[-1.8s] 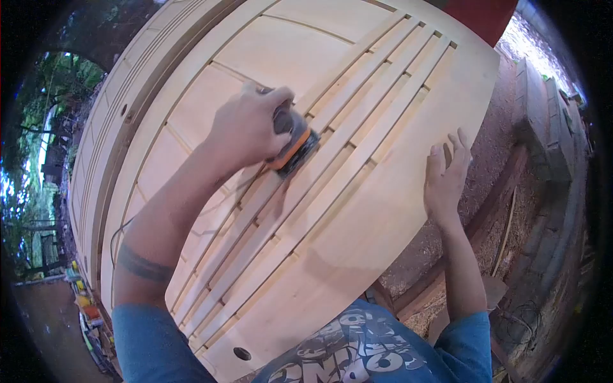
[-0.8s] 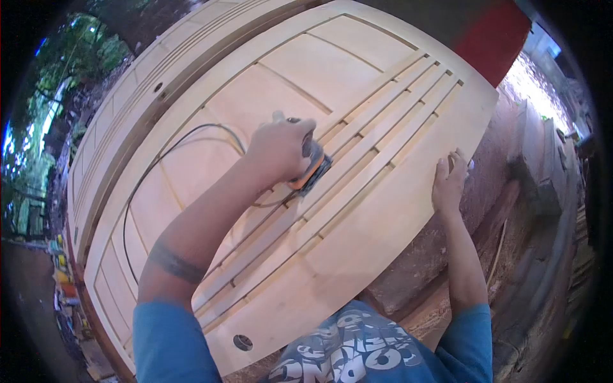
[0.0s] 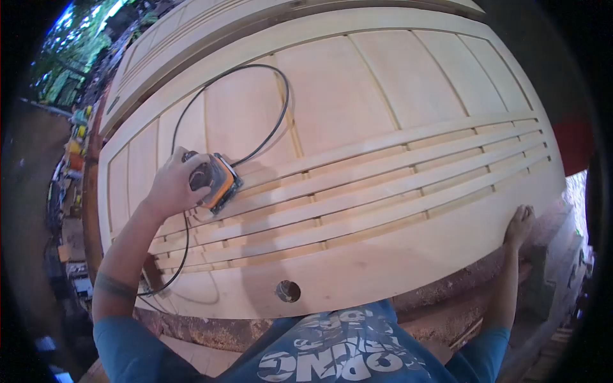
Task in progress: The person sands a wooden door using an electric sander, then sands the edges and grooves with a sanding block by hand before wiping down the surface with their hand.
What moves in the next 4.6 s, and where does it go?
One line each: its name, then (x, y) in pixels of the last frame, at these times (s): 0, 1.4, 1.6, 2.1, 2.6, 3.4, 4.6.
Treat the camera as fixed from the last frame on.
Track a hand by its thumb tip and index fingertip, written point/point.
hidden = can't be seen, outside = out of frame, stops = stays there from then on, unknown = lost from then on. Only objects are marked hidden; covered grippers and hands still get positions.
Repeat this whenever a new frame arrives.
orange and grey electric sander: (215, 182) (412, 128) (457, 124) (457, 121) (459, 123) (532, 114) (539, 117)
left hand: (203, 189)/(207, 159) (397, 131)/(419, 112) (454, 117)/(469, 106) (457, 111)/(467, 94) (452, 117)/(466, 101) (535, 110)/(538, 102) (540, 112)/(542, 101)
right hand: (523, 206)/(531, 206) (524, 205)/(530, 205) (523, 207)/(529, 206) (523, 209)/(529, 207) (523, 208)/(529, 206) (544, 194)/(549, 190) (539, 195)/(545, 192)

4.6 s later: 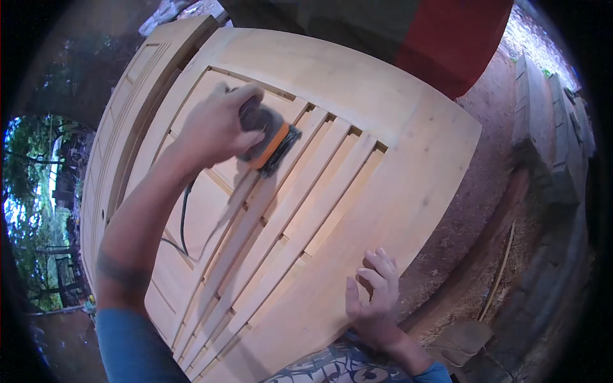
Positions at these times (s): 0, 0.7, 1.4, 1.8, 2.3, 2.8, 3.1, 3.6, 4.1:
orange and grey electric sander: (267, 137) (282, 110) (203, 283) (285, 163) (250, 282) (177, 357) (171, 373) (162, 374) (158, 354)
left hand: (255, 133)/(253, 95) (279, 107)/(272, 79) (197, 300)/(190, 274) (279, 149)/(280, 116) (248, 293)/(249, 270) (185, 363)/(185, 358) outside outside outside
right hand: (349, 280)/(360, 270) (353, 278)/(362, 269) (350, 277)/(355, 270) (355, 275)/(360, 268) (359, 275)/(363, 264) (200, 356)/(168, 348) (177, 369)/(163, 374) (165, 375)/(151, 369) (159, 355)/(143, 344)

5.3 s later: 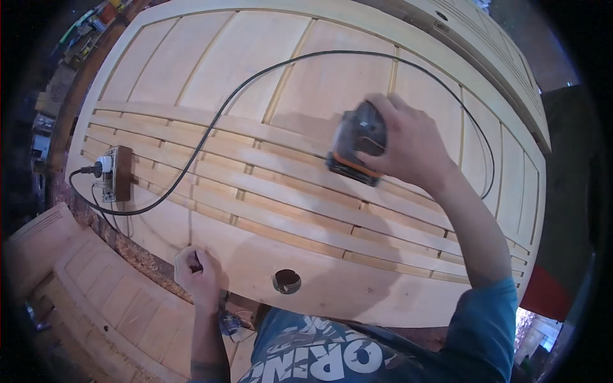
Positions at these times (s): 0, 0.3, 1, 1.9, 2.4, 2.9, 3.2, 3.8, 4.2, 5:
orange and grey electric sander: (357, 144) (404, 162) (277, 116) (259, 119) (310, 132) (384, 162) (304, 125) (305, 137) (383, 193) (162, 119)
left hand: (199, 250)/(197, 251) (200, 250)/(198, 250) (199, 251)/(200, 252) (199, 250)/(197, 251) (200, 251)/(197, 252) (198, 249)/(197, 249) (199, 250)/(197, 251) (199, 251)/(197, 250) (203, 251)/(199, 250) (167, 245)/(163, 237)
right hand: (368, 151)/(372, 106) (411, 170)/(420, 126) (277, 118)/(282, 77) (258, 125)/(264, 84) (313, 135)/(317, 90) (391, 172)/(400, 127) (308, 129)/(311, 85) (309, 146)/(310, 100) (390, 206)/(403, 162) (159, 127)/(158, 101)

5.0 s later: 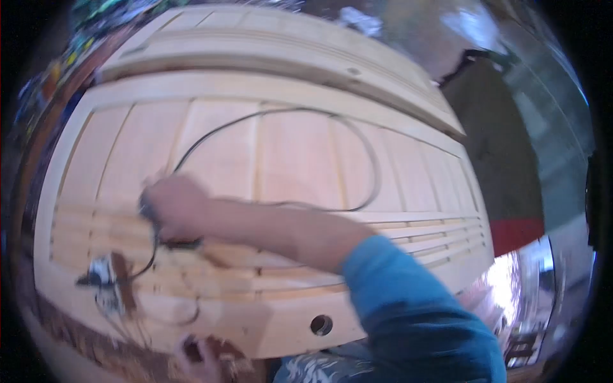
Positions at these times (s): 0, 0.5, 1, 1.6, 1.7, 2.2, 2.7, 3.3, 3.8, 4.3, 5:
orange and grey electric sander: (168, 218) (218, 231) (370, 232) (464, 195) (475, 180) (442, 158) (301, 98) (147, 232) (116, 237) (138, 200) (297, 216)
power socket box on wooden block: (112, 283) (112, 283) (112, 283) (178, 299) (265, 303) (431, 268) (427, 271) stops
left hand: (201, 341)/(193, 335) (181, 371)/(170, 368) (151, 368)/(124, 371) (203, 323)/(146, 319) (301, 330)/(253, 317) (436, 307)/(437, 270) outside (128, 258)/(123, 239) (112, 245)/(105, 200) (132, 205)/(140, 167) (298, 212)/(311, 184)
right hand: (167, 227)/(158, 200) (210, 238)/(203, 208) (379, 235)/(377, 203) (471, 198)/(477, 179) (483, 181)/(489, 164) (542, 116)/(552, 114) (332, 65)/(305, 51) (149, 241)/(152, 209) (219, 273)/(222, 233) (341, 292)/(345, 294) (323, 355)/(327, 353)

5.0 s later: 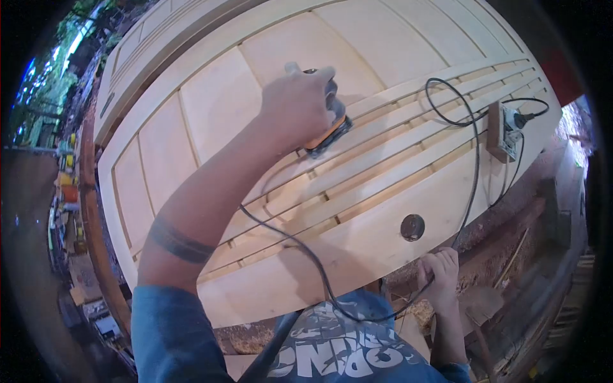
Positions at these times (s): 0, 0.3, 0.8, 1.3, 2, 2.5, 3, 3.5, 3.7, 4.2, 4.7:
orange and grey electric sander: (328, 120) (243, 155) (213, 177) (286, 138) (151, 220) (128, 240) (121, 246) (134, 234) (125, 243) (146, 220) (137, 229)
left hand: (326, 115)/(324, 80) (236, 144)/(223, 118) (205, 172)/(189, 142) (279, 112)/(265, 94) (147, 223)/(131, 201) (127, 244)/(112, 226) (120, 251)/(106, 233) (133, 239)/(119, 219) (125, 245)/(110, 229) (146, 224)/(129, 203) (136, 232)/(121, 214)
right hand: (422, 264)/(425, 261) (402, 280)/(403, 274) (403, 223)/(404, 221) (409, 224)/(411, 225) (393, 228)/(398, 227) (329, 265)/(330, 259) (300, 276)/(296, 271) (308, 270)/(303, 267) (361, 248)/(353, 243) (360, 251)/(363, 240) (363, 244)/(364, 243)

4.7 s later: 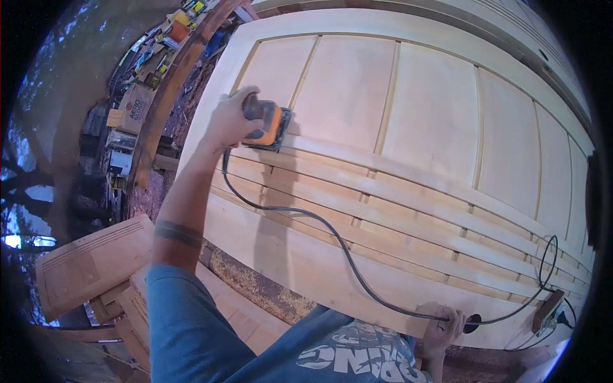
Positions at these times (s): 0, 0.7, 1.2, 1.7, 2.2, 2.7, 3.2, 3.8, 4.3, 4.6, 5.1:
orange and grey electric sander: (263, 122) (231, 116) (222, 117) (221, 120) (319, 137) (482, 191) (432, 166) (231, 124) (203, 144) (209, 153) (249, 166)
left hand: (260, 125)/(257, 92) (225, 120)/(224, 90) (216, 121)/(214, 94) (217, 125)/(213, 96) (311, 138)/(314, 98) (492, 186)/(487, 159) (442, 153)/(440, 124) (229, 126)/(225, 96) (202, 150)/(198, 122) (203, 160)/(201, 128) (244, 175)/(240, 137)
right hand: (442, 310)/(446, 311) (431, 307)/(438, 307) (430, 307)/(439, 306) (431, 309)/(442, 306) (443, 324)/(444, 327) (497, 350)/(497, 349) (490, 336)/(490, 336) (422, 312)/(428, 312) (408, 308)/(411, 306) (409, 313)/(409, 310) (442, 316)/(445, 316)

